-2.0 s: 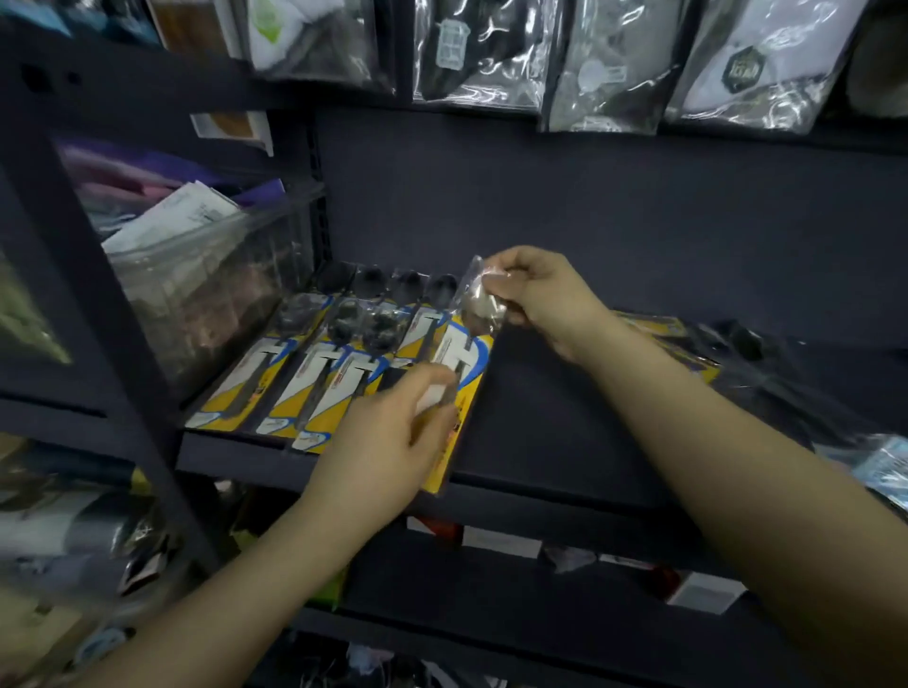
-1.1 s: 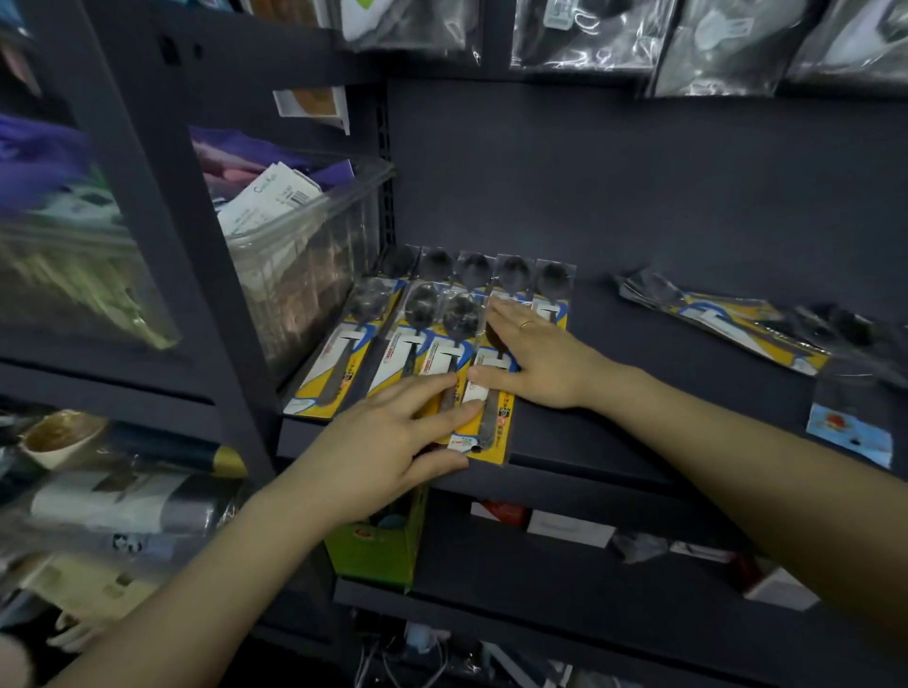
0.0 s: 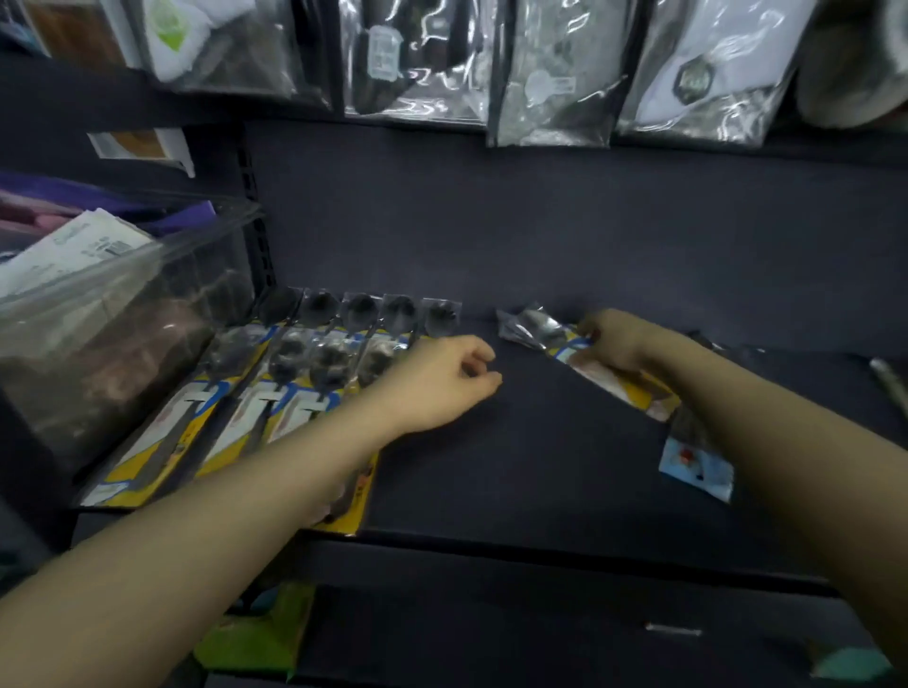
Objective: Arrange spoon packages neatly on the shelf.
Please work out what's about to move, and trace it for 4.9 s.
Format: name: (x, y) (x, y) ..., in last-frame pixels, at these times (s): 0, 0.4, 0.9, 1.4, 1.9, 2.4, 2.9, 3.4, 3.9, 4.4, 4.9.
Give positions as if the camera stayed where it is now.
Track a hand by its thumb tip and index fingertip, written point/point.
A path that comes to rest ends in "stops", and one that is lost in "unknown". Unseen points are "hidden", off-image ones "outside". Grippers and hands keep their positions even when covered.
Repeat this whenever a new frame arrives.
spoon in yellow card package: (596, 366) (579, 336) (471, 428) (447, 429) (432, 425) (438, 405) stops
spoon in yellow card package: hidden (641, 372) (575, 354) (553, 316) (514, 305) (479, 344) stops
spoon in yellow card package: hidden hidden hidden hidden hidden (559, 340) (586, 291) (556, 392) (515, 463) (486, 456) (476, 456)
spoon in yellow card package: hidden hidden hidden hidden hidden hidden (633, 368) (644, 368) (597, 354) (542, 370) (533, 370)
left hand: (501, 374)/(496, 359) (567, 332)/(565, 343) (460, 399)/(445, 399) (432, 417)/(435, 367) (457, 443)/(465, 402) (466, 451)/(463, 391) (571, 370)/(556, 352) (547, 363)/(543, 377) (510, 435)/(475, 375) (517, 458)/(484, 393) (501, 436)/(487, 379)
right hand: (570, 357)/(580, 344) (558, 303)/(559, 327) (553, 354)/(557, 342) (559, 309)/(554, 310) (508, 284)/(523, 289) (511, 316)/(530, 331) (598, 283)/(590, 280) (585, 370)/(629, 362) (581, 337)/(573, 342) (545, 358)/(525, 344) (540, 379)/(498, 354)

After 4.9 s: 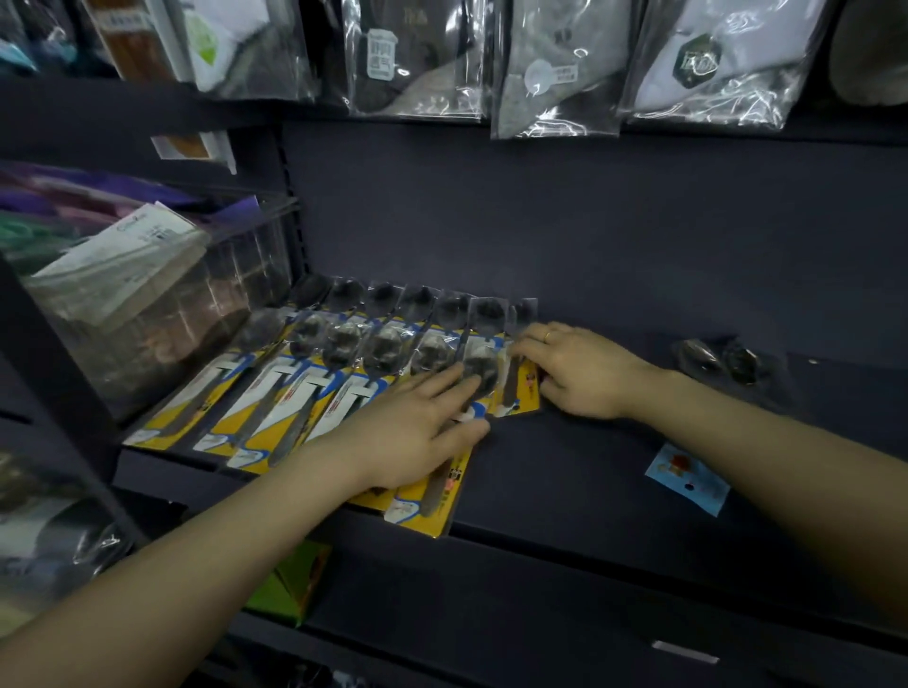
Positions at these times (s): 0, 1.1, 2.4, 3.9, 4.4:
spoon in yellow card package: (418, 372) (418, 372) (429, 422) (405, 417) (405, 417)
spoon in yellow card package: (454, 440) (437, 451) (490, 422) (456, 427) (440, 429)
left hand: (482, 423)/(482, 368) (306, 424)/(324, 355) (434, 472)/(430, 375) (428, 484)/(446, 403) (447, 511)/(480, 421)
right hand: (541, 374)/(503, 346) (355, 359)/(364, 316) (501, 337)/(513, 314) (491, 328)/(493, 327) (502, 352)/(519, 334)

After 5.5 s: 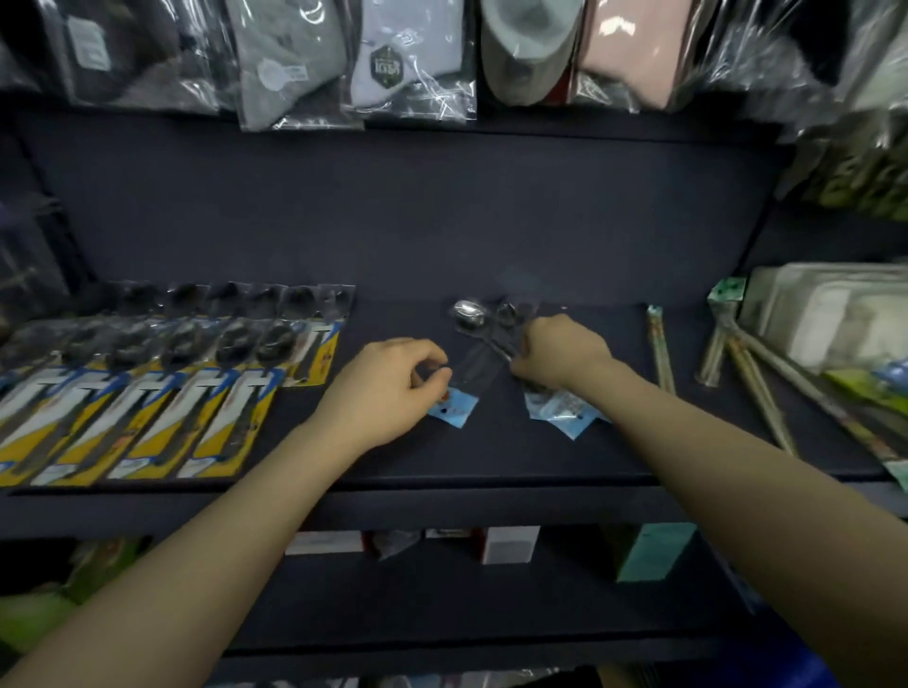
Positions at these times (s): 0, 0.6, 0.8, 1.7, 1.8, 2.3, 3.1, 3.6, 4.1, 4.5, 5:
spoon in clear sleeve with blue tag: (522, 362) (527, 332) (491, 354) (287, 452) (278, 449) (291, 434) (284, 443) stops
spoon in clear sleeve with blue tag: (528, 366) (585, 337) (553, 355) (350, 409) (339, 407) (313, 438) (330, 444) (330, 444) (330, 444) (330, 444) (328, 419)
spoon in clear sleeve with blue tag: (475, 369) (475, 369) (475, 369) (475, 369) (475, 369) (475, 369) (471, 356) (460, 367) (364, 353) (404, 317) (434, 344)
spoon in clear sleeve with blue tag: hidden hidden hidden (464, 344) (464, 344) (464, 344) (550, 351) (604, 320) (502, 346) (480, 342) (480, 342)
left hand: (446, 367)/(448, 364) (499, 317)/(512, 334) (492, 316)/(483, 330) (314, 384)/(296, 364) (308, 378)/(312, 348) (296, 429)/(318, 376) (488, 363)/(455, 354) (486, 333)/(473, 343) (397, 290)/(403, 308) (375, 291)/(391, 284) (371, 338)/(378, 333)
right hand: (513, 360)/(532, 358) (525, 322)/(543, 341) (476, 355)/(504, 353) (368, 321)/(360, 330) (376, 324)/(363, 334) (385, 339)/(378, 348) (544, 338)/(555, 337) (549, 295)/(551, 308) (450, 312)/(464, 325) (409, 255)/(412, 255) (413, 280)/(413, 285)

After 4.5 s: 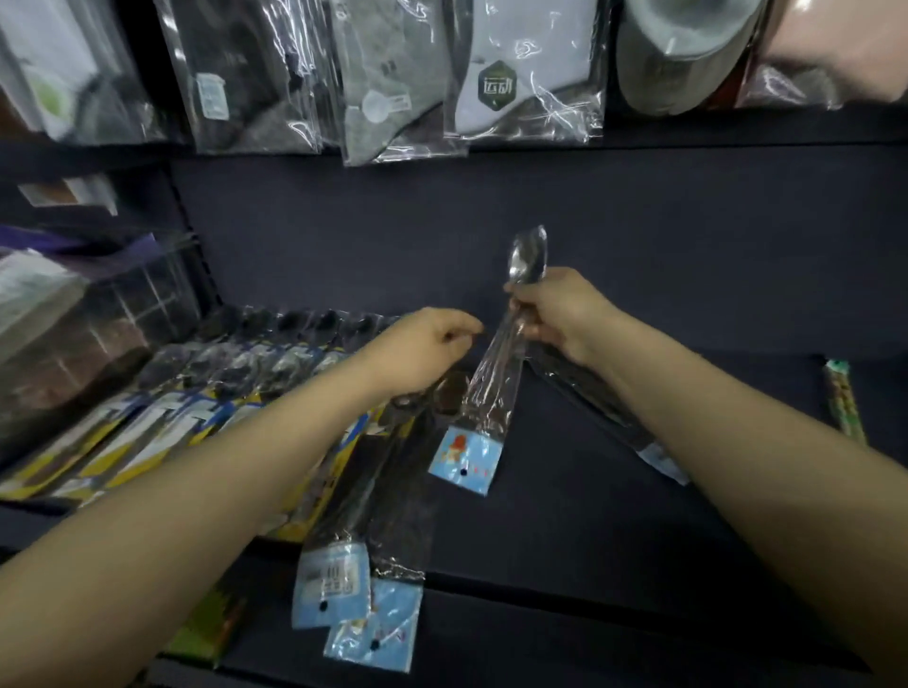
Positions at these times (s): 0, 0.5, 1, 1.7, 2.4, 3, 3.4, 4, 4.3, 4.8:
spoon in clear sleeve with blue tag: (409, 511) (407, 486) (405, 470) (421, 500) stops
spoon in clear sleeve with blue tag: (499, 362) (531, 389) (478, 395) (556, 358) (501, 370) (487, 340) (491, 327) (514, 309) (499, 313) (526, 341)
left hand: (468, 334)/(487, 326) (461, 382)/(469, 375) (457, 364)/(460, 367) (484, 352)/(493, 323) (503, 367)/(520, 349) (493, 337)/(476, 332) (493, 356)/(501, 367) (478, 346)/(478, 342) (473, 338)/(479, 347) (451, 358)/(459, 340)
right hand: (509, 292)/(513, 294) (512, 316)/(511, 323) (477, 331)/(470, 322) (567, 283)/(555, 278) (497, 326)/(476, 349) (501, 319)/(508, 320) (501, 387)/(480, 376) (496, 341)/(482, 345) (483, 341)/(470, 351) (522, 364)/(517, 363)

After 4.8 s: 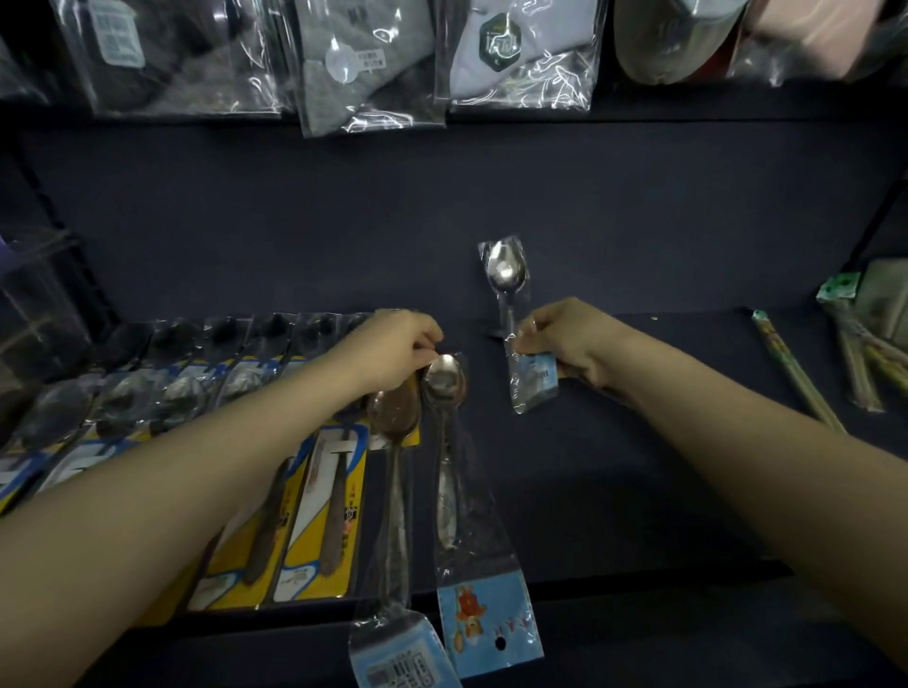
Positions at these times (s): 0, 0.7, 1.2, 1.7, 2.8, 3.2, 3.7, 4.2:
spoon in clear sleeve with blue tag: (460, 508) (468, 501) (501, 478) stops
spoon in clear sleeve with blue tag: (516, 323) (465, 364) (448, 329) stops
spoon in clear sleeve with blue tag: (605, 370) (605, 370) (596, 372) (613, 335) (698, 278) (646, 302) (615, 321) (565, 323)
left hand: (440, 351)/(442, 331) (448, 344)/(455, 339) (468, 345)/(470, 323) (581, 352)/(576, 362) (586, 365)/(605, 348) (568, 340)/(574, 351) (561, 352)/(557, 354) (507, 369)/(504, 346)
right hand: (515, 348)/(517, 347) (453, 359)/(456, 370) (558, 365)/(584, 365) (560, 298)/(572, 301) (579, 301)/(614, 300) (553, 315)/(571, 304) (536, 336)/(532, 338) (520, 357)/(521, 349)

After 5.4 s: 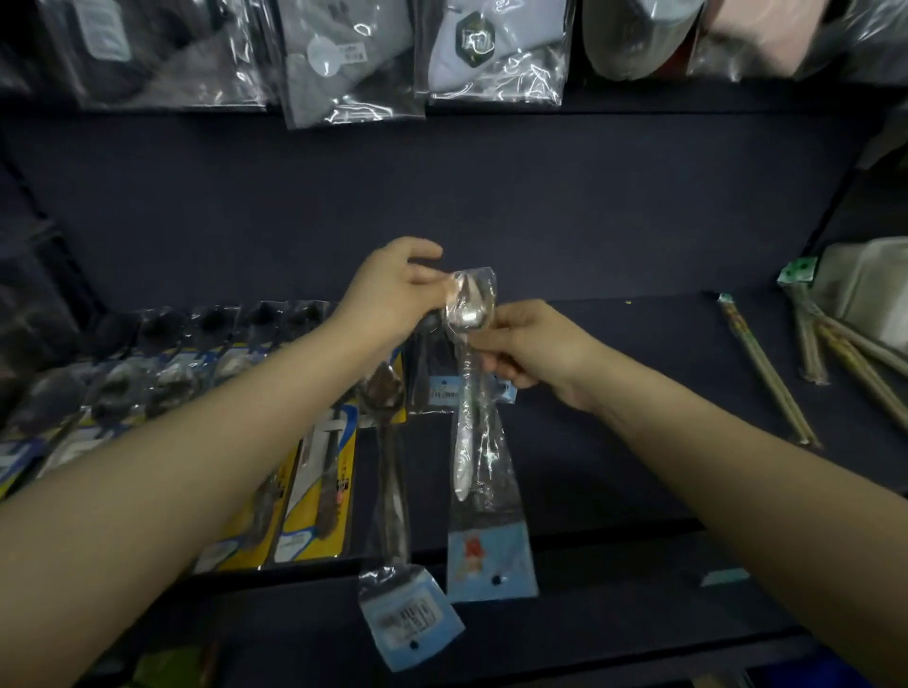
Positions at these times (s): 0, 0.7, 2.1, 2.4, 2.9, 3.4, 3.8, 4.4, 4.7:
spoon in clear sleeve with blue tag: (393, 504) (393, 504) (403, 502) (429, 445) (406, 390) (403, 371) (403, 375) (407, 364) (416, 355)
spoon in clear sleeve with blue tag: (478, 433) (504, 397) (508, 438) stops
left hand: (461, 281)/(444, 254) (487, 475)/(485, 451) (399, 570)/(356, 547) (430, 520)/(404, 487) (405, 457)/(413, 439) (383, 446)/(398, 420) (402, 476)/(388, 393) (421, 463)/(435, 451) (396, 453)/(385, 419)
right hand: (462, 334)/(478, 352) (463, 327)/(491, 351) (375, 436)/(409, 432) (403, 388)/(418, 394) (397, 282)/(382, 308) (397, 275)/(382, 296) (401, 278)/(385, 303) (429, 270)/(407, 283) (442, 281)/(423, 295)

